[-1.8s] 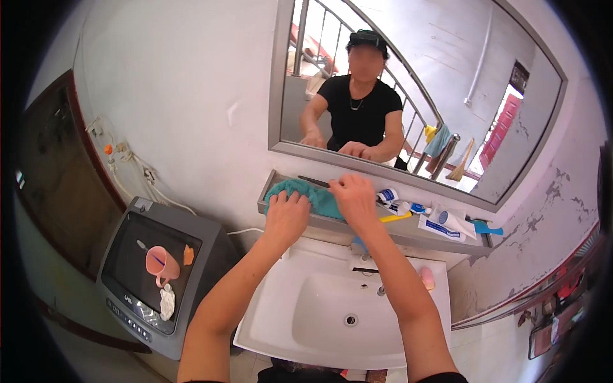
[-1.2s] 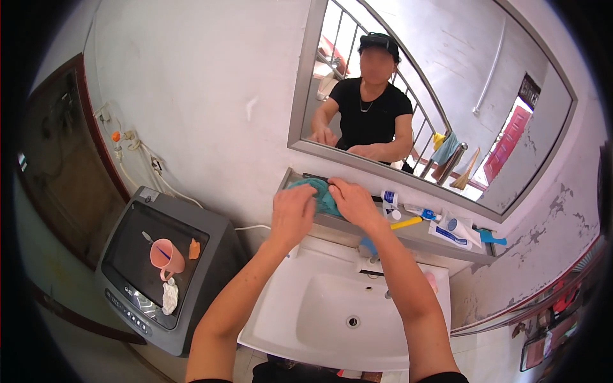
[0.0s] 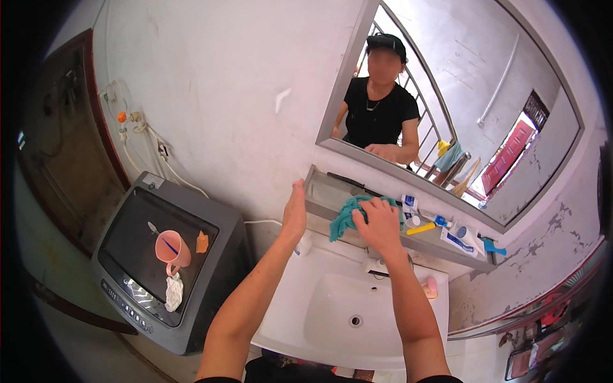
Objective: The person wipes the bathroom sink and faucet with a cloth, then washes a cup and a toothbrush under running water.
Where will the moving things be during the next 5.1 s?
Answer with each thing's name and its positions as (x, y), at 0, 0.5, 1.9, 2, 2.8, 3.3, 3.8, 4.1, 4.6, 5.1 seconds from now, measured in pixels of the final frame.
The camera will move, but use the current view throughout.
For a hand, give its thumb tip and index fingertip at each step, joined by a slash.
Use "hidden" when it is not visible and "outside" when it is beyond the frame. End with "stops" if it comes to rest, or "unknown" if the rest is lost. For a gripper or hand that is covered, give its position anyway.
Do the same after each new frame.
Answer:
teal cleaning cloth: (356, 214) (336, 210) (350, 212) (330, 202) (366, 243) (307, 251) (354, 231) (391, 242) (434, 259) (481, 274)
left hand: (294, 181)/(303, 180) (288, 179)/(298, 179) (294, 181)/(301, 178) (294, 181)/(301, 177) (335, 233)/(331, 214) (282, 231)/(281, 226) (350, 232)/(322, 209) (391, 245)/(365, 223) (437, 266)/(416, 246) (475, 278)/(472, 266)
right hand: (356, 214)/(360, 206) (335, 213)/(337, 199) (340, 211)/(348, 196) (322, 211)/(330, 194) (396, 228)/(373, 221) (330, 256)/(318, 249) (385, 245)/(379, 231) (413, 256)/(411, 244) (450, 266)/(446, 258) (485, 273)/(485, 271)

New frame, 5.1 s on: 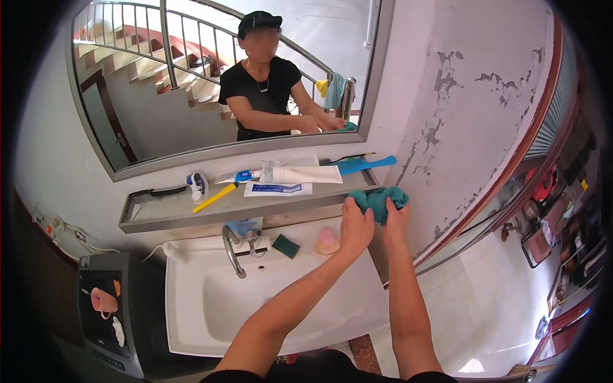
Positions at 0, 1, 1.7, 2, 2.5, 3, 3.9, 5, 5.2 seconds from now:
teal cleaning cloth: (378, 202) (353, 204) (330, 213) (281, 216) (184, 224) (140, 228) (153, 220) (187, 210) (185, 217)
left hand: (368, 212)/(355, 200) (336, 213)/(336, 205) (311, 225)/(309, 221) (253, 220)/(252, 217) (163, 232)/(164, 230) (137, 241)/(133, 230) (139, 210)/(137, 202) (199, 211)/(198, 207) (177, 212)/(174, 212)
right hand: (388, 198)/(389, 194) (352, 207)/(369, 197) (337, 216)/(347, 208) (279, 223)/(296, 207) (179, 240)/(184, 217) (137, 246)/(134, 226) (156, 228)/(155, 226) (210, 231)/(209, 222) (201, 235)/(200, 228)

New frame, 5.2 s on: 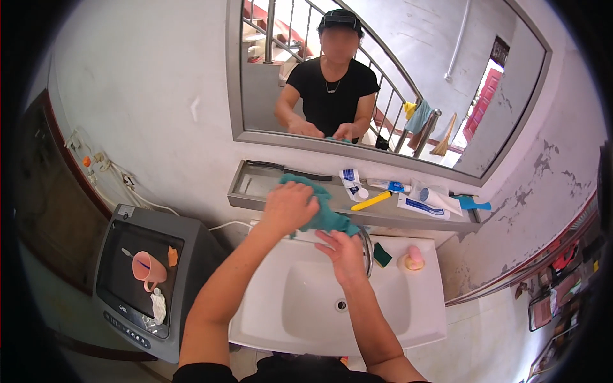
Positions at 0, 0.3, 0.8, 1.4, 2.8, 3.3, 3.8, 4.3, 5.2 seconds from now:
teal cleaning cloth: (318, 207) (317, 217) (391, 198) (457, 220) (462, 227) (440, 226) (356, 217) (338, 219) (267, 279)
left hand: (311, 199)/(303, 198) (312, 207)/(305, 204) (362, 216)/(366, 204) (418, 222)/(428, 210) (427, 208)/(440, 199) (421, 246)/(435, 235) (341, 247)/(350, 232) (321, 242)/(320, 222) (265, 275)/(266, 272)
right hand: (336, 231)/(331, 222) (333, 237)/(324, 227) (384, 213)/(386, 194) (456, 227)/(471, 215) (453, 233)/(461, 225) (431, 234)/(440, 227) (348, 231)/(356, 215) (327, 230)/(336, 216) (277, 278)/(274, 270)

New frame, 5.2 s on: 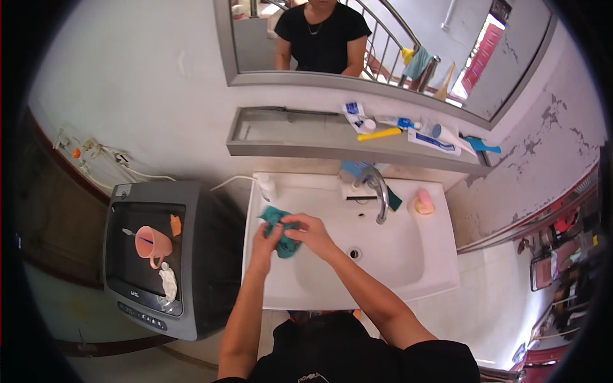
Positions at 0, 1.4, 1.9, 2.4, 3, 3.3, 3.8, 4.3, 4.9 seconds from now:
teal cleaning cloth: (281, 232) (354, 243) (367, 244) (370, 249) (375, 242) (364, 243) (369, 249) (353, 239) (357, 248)
left hand: (279, 227)/(279, 224) (374, 236)/(370, 234) (363, 236)/(361, 231) (359, 250)/(358, 240) (377, 247)/(372, 244) (357, 233)/(352, 228) (366, 230)/(360, 234) (334, 236)/(329, 231) (355, 255)/(347, 250)
right hand: (291, 230)/(287, 222) (371, 224)/(359, 224) (375, 227)/(367, 228) (379, 234)/(374, 234) (373, 230)/(366, 235) (372, 222)/(362, 229) (365, 223)/(358, 234) (373, 231)/(371, 229) (369, 233)/(367, 230)

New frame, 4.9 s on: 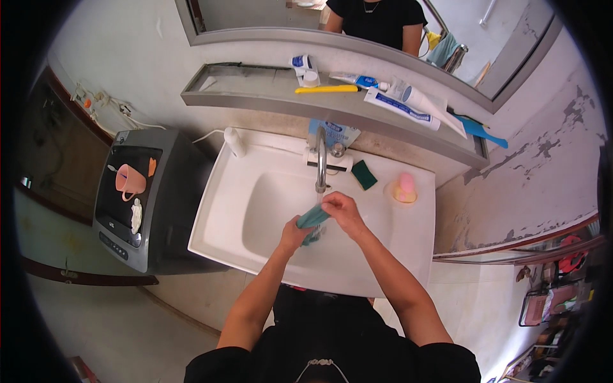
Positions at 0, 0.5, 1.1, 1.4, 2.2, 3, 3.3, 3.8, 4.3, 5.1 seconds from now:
teal cleaning cloth: (312, 220) (317, 215) (313, 203) (307, 213) (301, 206) (289, 232) (294, 211) (279, 223) (224, 231) (222, 227)
pink cup with handle: (130, 180) (130, 180) (130, 180) (130, 180) (130, 180) (130, 180) (130, 180) (130, 180) (132, 182) (264, 223)
blue toothbrush with head cap: (120, 173) (120, 173) (120, 173) (120, 173) (120, 173) (120, 173) (120, 173) (120, 173) (124, 178) (322, 219)
left hand: (313, 228)/(306, 221) (313, 216)/(312, 196) (310, 200)/(306, 187) (291, 202)/(292, 192) (310, 180)/(306, 180) (303, 193)/(306, 193) (296, 188)/(298, 186) (241, 205)/(241, 199) (135, 191)/(139, 194) (262, 234)/(260, 230)
right hand: (324, 205)/(322, 201) (322, 165)/(320, 152) (332, 210)/(314, 210) (311, 208)/(303, 204) (287, 206)/(293, 207) (277, 225)/(280, 225) (286, 219)/(298, 211) (276, 223)/(282, 216) (236, 242)/(233, 229) (342, 196)/(335, 197)

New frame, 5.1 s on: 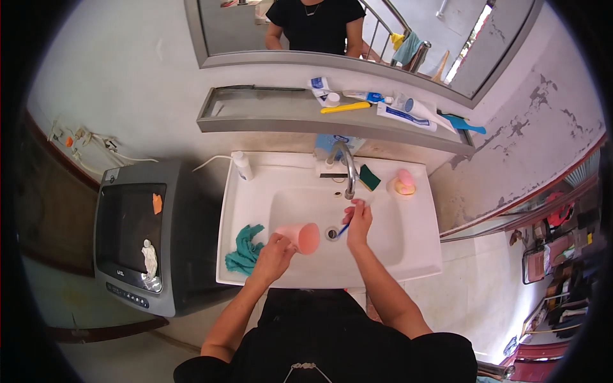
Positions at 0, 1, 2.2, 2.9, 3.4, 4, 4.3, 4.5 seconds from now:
pink cup with handle: (298, 237) (328, 230) (338, 227) (331, 235) (324, 225) (330, 211) (340, 213) (347, 210)
blue toothbrush with head cap: (347, 223) (343, 224) (388, 171) (309, 105) stops
left hand: (295, 248)/(292, 245) (325, 232)/(321, 229) (330, 227)/(330, 225) (319, 234)/(318, 232) (306, 223)/(314, 232) (317, 202)/(320, 200) (345, 216)/(331, 205) (343, 208)/(332, 206)
right hand: (358, 199)/(351, 201) (335, 202)/(331, 202) (384, 158)/(389, 148) (324, 131)/(319, 115) (377, 194)/(375, 191) (341, 207)/(336, 206) (356, 202)/(336, 203) (352, 204)/(347, 201)

